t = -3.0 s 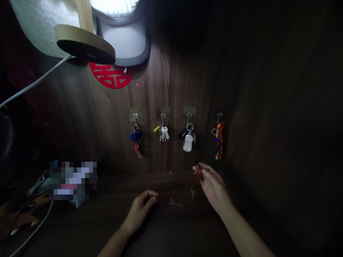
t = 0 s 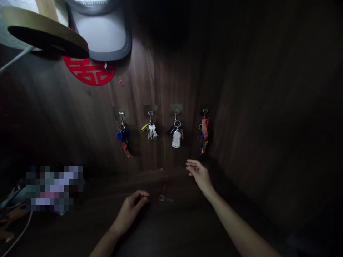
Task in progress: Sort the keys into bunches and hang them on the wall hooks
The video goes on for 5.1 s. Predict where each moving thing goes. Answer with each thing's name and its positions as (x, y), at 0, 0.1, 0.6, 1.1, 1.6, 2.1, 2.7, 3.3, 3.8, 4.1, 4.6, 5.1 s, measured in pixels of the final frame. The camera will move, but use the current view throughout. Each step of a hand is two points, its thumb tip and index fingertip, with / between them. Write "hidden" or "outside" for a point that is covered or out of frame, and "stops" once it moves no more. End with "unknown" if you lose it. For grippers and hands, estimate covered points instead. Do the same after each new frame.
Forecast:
silver key with red ribbon: (163, 196) (163, 196) (158, 197) (154, 208) (155, 200) (150, 194) (147, 200) (155, 197) (161, 195) (162, 193) (181, 178) (208, 139)
left hand: (149, 197)/(149, 197) (149, 197)/(149, 198) (149, 198)/(150, 197) (150, 200)/(152, 199) (154, 207)/(155, 203) (155, 204)/(150, 206) (151, 198)/(150, 208) (156, 205)/(157, 205) (154, 202)/(160, 203) (153, 200)/(157, 205) stops
right hand: (187, 166)/(187, 162) (179, 174)/(177, 172) (162, 199)/(157, 196) (155, 201)/(151, 197) (158, 193)/(156, 186) (157, 193)/(153, 184) (153, 198)/(148, 193) (162, 182)/(162, 186) (167, 179)/(167, 182) (169, 178)/(169, 180) (185, 165)/(184, 168) (214, 128)/(214, 130)

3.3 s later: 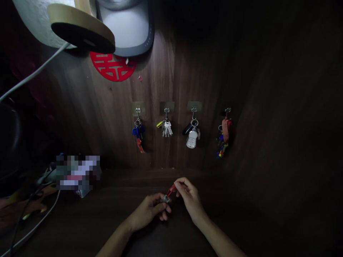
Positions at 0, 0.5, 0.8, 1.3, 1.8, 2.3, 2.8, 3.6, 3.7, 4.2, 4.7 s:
silver key with red ribbon: (168, 196) (174, 195) (175, 193) (196, 181) (230, 142) (230, 125) (230, 130) (228, 128) stops
left hand: (169, 204)/(170, 204) (167, 200)/(172, 202) (167, 199)/(170, 204) (167, 199)/(168, 203) (168, 198)/(169, 202) (167, 197)/(168, 202) (167, 197)/(169, 201) (167, 199)/(168, 202) (167, 200)/(168, 203) (167, 200)/(168, 205) (147, 199)/(150, 194)
right hand: (176, 182)/(175, 186) (182, 180)/(181, 182) (184, 179)/(184, 181) (202, 168)/(201, 171) (239, 130)/(239, 133) (234, 112)/(236, 115) (231, 120)/(235, 121) (227, 151)/(229, 149) (223, 158)/(226, 156) (191, 192)/(189, 193) (176, 202)/(173, 202)

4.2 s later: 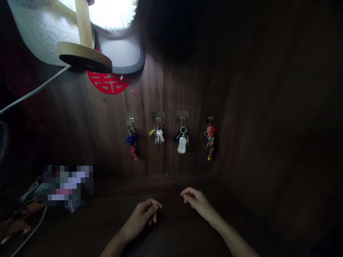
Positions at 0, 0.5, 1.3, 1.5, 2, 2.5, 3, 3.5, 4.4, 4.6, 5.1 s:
key bunch with blue fobs and red tag: (132, 141) (132, 141) (132, 141) (132, 141) (132, 141) (132, 141) (132, 139) (129, 137) (121, 131) (121, 171) hidden
left hand: (160, 203)/(161, 210) (142, 203)/(144, 199) (104, 196)/(106, 173) (108, 196)/(110, 174) (117, 188)/(118, 190) (134, 187)/(133, 189) (137, 139)/(126, 132) (134, 137)/(131, 135) (129, 127)/(128, 130) (130, 167)/(128, 167) (120, 195)/(128, 182)
right hand: (182, 195)/(181, 196) (168, 204)/(166, 205) (173, 189)/(173, 168) (171, 189)/(170, 169) (154, 199)/(149, 201) (153, 203)/(148, 206) (155, 203)/(149, 206) (155, 187)/(150, 187) (138, 129)/(130, 121) (141, 131)/(130, 120) (151, 125)/(145, 119)

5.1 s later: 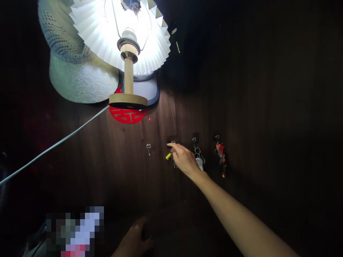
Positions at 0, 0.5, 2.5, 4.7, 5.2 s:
bunch of silver keys: (175, 160) (176, 161) hidden (174, 232) (174, 232)
small key with yellow tag: (168, 156) (169, 156) hidden hidden (156, 215)
key bunch with large white fob: (199, 162) (199, 162) (199, 162) (203, 173) hidden
left hand: (148, 243)/(151, 221) (178, 157)/(169, 151) unknown
right hand: (175, 152)/(167, 145) (182, 163)/(174, 157) (191, 149)/(180, 145) (215, 148)/(201, 141) (239, 148)/(230, 143)

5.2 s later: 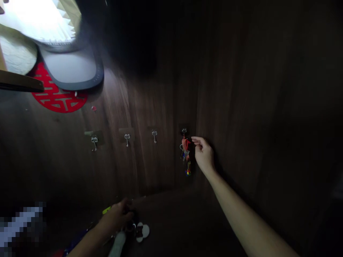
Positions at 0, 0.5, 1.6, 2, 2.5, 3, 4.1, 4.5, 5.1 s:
key with salmon-pink strap: (185, 145) (184, 145) (180, 137) (158, 201) (157, 215) hidden hidden hidden hidden
silver key with red ribbon: (187, 146) (187, 144) (183, 136) hidden hidden hidden hidden hidden hidden
key bunch with multicolored cord: (186, 160) (188, 160) (181, 148) (160, 219) (152, 222) stops
right hand: (196, 144)/(190, 138) (190, 153)/(185, 149) (195, 142)/(185, 133) (187, 174)/(179, 161) (166, 222)/(155, 214) (146, 231)/(139, 228) (116, 200)/(104, 234) (88, 237)/(88, 226) (110, 221)/(114, 228)

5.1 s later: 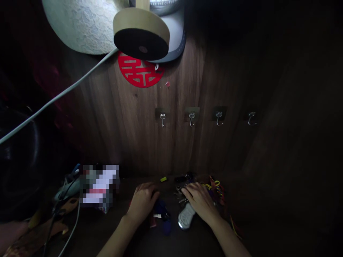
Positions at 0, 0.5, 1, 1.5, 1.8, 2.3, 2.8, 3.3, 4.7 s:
small key with yellow tag: (163, 179) (162, 173) (161, 167) (165, 135) (166, 134) (166, 134) (165, 134) (164, 135) (162, 135)
left hand: (158, 191)/(159, 190) (165, 180)/(169, 180) (162, 161)/(163, 163) (164, 127)/(165, 127) (165, 123)/(166, 125) (164, 126)/(166, 127) (162, 132)/(163, 125) (157, 139)/(160, 134) (143, 197)/(148, 189)
right hand: (183, 189)/(184, 195) (188, 185)/(188, 191) (187, 186)/(186, 193) (186, 188)/(183, 191) (185, 188)/(183, 192) (184, 187)/(182, 191) (182, 188)/(181, 191) (181, 189)/(181, 191) (175, 197)/(173, 203)

